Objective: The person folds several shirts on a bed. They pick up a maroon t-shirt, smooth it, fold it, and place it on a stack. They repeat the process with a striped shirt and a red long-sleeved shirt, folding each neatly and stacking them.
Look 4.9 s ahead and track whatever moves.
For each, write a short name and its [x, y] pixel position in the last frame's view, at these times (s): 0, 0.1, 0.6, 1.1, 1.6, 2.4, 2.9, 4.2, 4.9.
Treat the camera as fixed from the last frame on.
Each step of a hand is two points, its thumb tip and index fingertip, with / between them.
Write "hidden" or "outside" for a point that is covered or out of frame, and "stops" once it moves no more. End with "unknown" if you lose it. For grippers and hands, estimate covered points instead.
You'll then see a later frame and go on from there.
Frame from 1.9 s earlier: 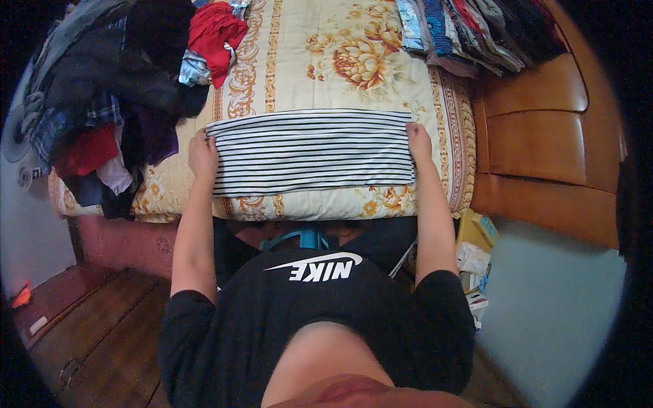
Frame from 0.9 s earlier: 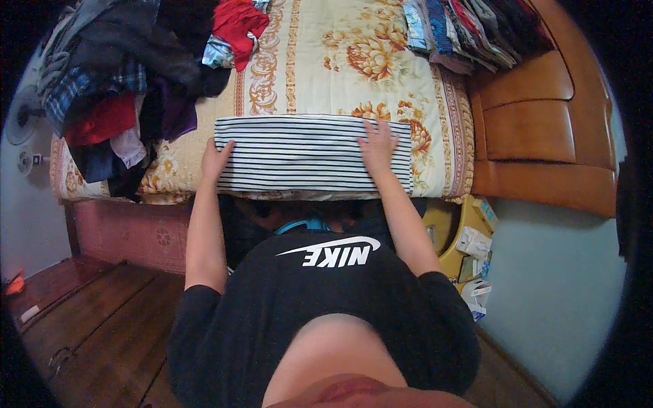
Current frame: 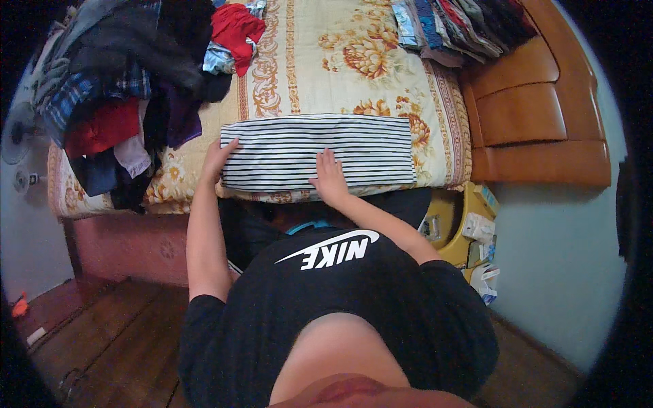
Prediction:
black-and-white striped shirt: [317, 152] [320, 152] [357, 141] [360, 148] [362, 149] [356, 151] [362, 147] [351, 139] [353, 141]
left hand: [238, 140]/[238, 140] [244, 135]/[246, 131] [389, 138]/[386, 127] [309, 154]/[301, 156] [330, 163]/[320, 159] [328, 114]/[318, 118] [353, 148]/[346, 121] [304, 182]/[314, 168] [326, 117]/[322, 96]
right hand: [312, 180]/[321, 155] [313, 192]/[318, 165] [389, 116]/[372, 121] [393, 131]/[388, 127] [402, 150]/[406, 155] [394, 118]/[401, 117] [368, 144]/[377, 125] [394, 177]/[396, 174] [402, 153]/[406, 148]

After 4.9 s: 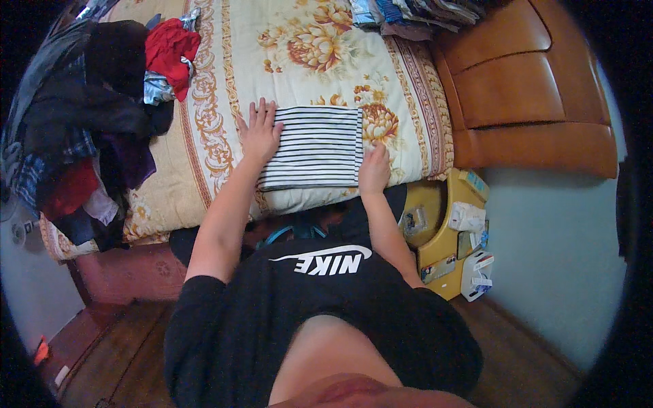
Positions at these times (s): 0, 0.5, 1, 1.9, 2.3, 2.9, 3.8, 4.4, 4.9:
black-and-white striped shirt: [312, 147] [308, 149] [307, 144] [309, 144] [308, 141] [302, 142] outside outside outside
left hand: [280, 124]/[271, 102] [295, 153]/[280, 129] [278, 156]/[261, 137] [274, 170]/[249, 153] [266, 160]/[277, 157] [268, 148]/[248, 144] unknown
right hand: [369, 151]/[374, 145] [328, 140]/[342, 120] [329, 151]/[344, 130] [341, 156]/[366, 140] [338, 143]/[334, 138] [334, 154]/[329, 145] outside outside [331, 119]/[343, 101]

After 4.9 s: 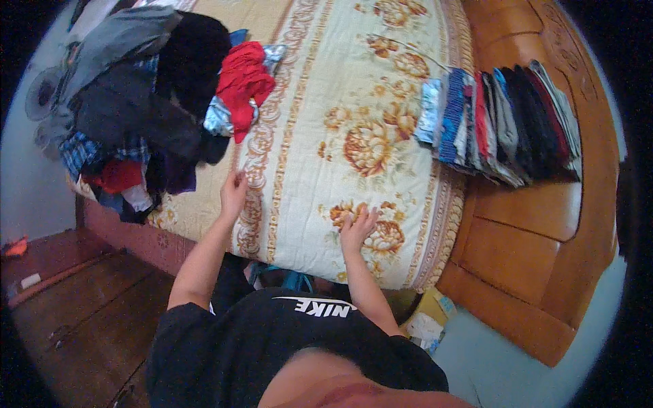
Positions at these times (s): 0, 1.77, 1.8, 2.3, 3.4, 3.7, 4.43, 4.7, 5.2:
red long-sleeved shirt: [244, 82] [332, 230] [329, 230] [311, 239] [300, 227] [294, 223] [286, 287] [323, 161] [337, 47]
left hand: [245, 179]/[244, 176] [281, 193]/[273, 180] [281, 194]/[274, 184] [256, 240]/[261, 237] [178, 237]/[176, 232] [172, 237]/[172, 229] [172, 284]/[168, 277] [173, 107]/[176, 98] [147, 117]/[149, 110]
right hand: [352, 215]/[369, 205] [388, 259]/[398, 250] [387, 256]/[398, 247] [294, 219]/[285, 208] [423, 271]/[426, 274] [398, 275]/[396, 265] [410, 320]/[412, 312] [475, 181]/[476, 174] [488, 204]/[488, 187]

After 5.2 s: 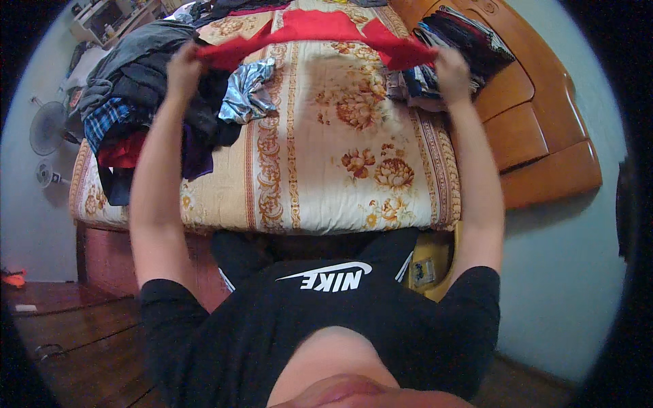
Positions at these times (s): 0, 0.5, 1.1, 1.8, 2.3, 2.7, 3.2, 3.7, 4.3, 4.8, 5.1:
red long-sleeved shirt: [318, 29] [319, 144] [316, 154] [307, 150] [305, 152] [302, 151] [293, 151] [315, 155] [315, 151] [320, 153] [322, 157]
left hand: [200, 59]/[203, 53] [249, 200]/[250, 194] [271, 215]/[274, 208] [266, 190]/[250, 188] [265, 199]/[259, 194] [267, 202]/[264, 191] [275, 198]/[277, 195] [282, 177]/[278, 167] [267, 166]/[262, 167] [267, 169]/[268, 164] [266, 165]/[266, 160]
right hand: [439, 55]/[432, 47] [387, 198]/[386, 193] [369, 215]/[367, 209] [302, 174]/[307, 172] [253, 121]/[264, 117] [252, 136]/[265, 114] [309, 81]/[302, 82] [355, 113]/[349, 113] [360, 88]/[358, 89] [359, 95]/[358, 95] [362, 97]/[364, 95]

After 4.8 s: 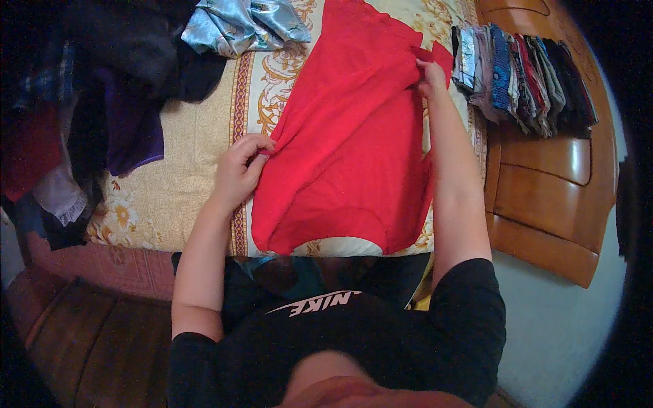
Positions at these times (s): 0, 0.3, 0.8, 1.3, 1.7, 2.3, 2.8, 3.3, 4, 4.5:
red long-sleeved shirt: [351, 133] [351, 139] [344, 141] [347, 149] [359, 144] [351, 138] [378, 146] [355, 138] [350, 137] [342, 134]
left hand: [265, 155]/[269, 148] [267, 149]/[267, 140] [268, 142]/[267, 128] [273, 138]/[270, 120] [299, 177]/[316, 146] [296, 185]/[309, 155] [404, 118]/[397, 118] [405, 95]/[405, 80] [374, 78]/[386, 58] outside
right hand: [415, 57]/[411, 54] [418, 61]/[418, 58] [324, 175]/[355, 151] [281, 226]/[286, 223] [310, 232]/[314, 247] [443, 135]/[444, 130] [431, 137]/[446, 107] [392, 209]/[404, 198] [401, 171]/[406, 164] [414, 172]/[415, 167]

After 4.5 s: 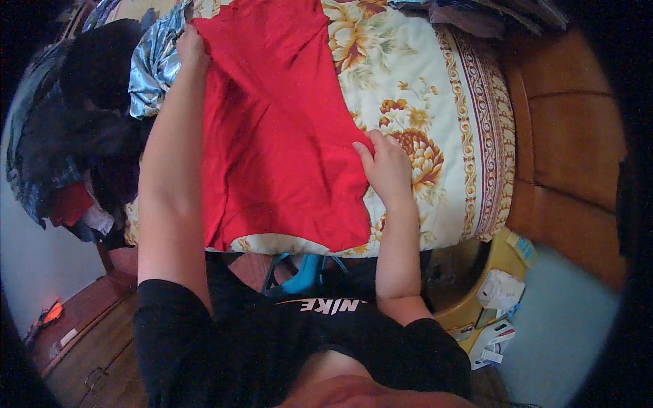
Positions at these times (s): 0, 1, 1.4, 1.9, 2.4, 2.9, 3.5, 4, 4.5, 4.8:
red long-sleeved shirt: [278, 128] [278, 144] [273, 133] [268, 148] [278, 145] [289, 132] [286, 133] [282, 130] [281, 130] [270, 121]
left hand: [188, 26]/[201, 22] [212, 107]/[199, 85] [204, 220]/[204, 196] [205, 234]/[216, 219] [198, 135]/[201, 122] [208, 72]/[214, 77] [218, 71]/[218, 56] [221, 34]/[232, 29] [213, 39]/[211, 41] [188, 43]/[183, 37]
right hand: [359, 144]/[368, 138] [345, 180]/[363, 136] [374, 211]/[362, 188] [376, 225]/[357, 215] [369, 111]/[365, 100] [343, 19]/[343, 24] [345, 22]/[359, 12] [325, 29]/[324, 15] [355, 5]/[356, 3] [350, 6]/[351, 0]

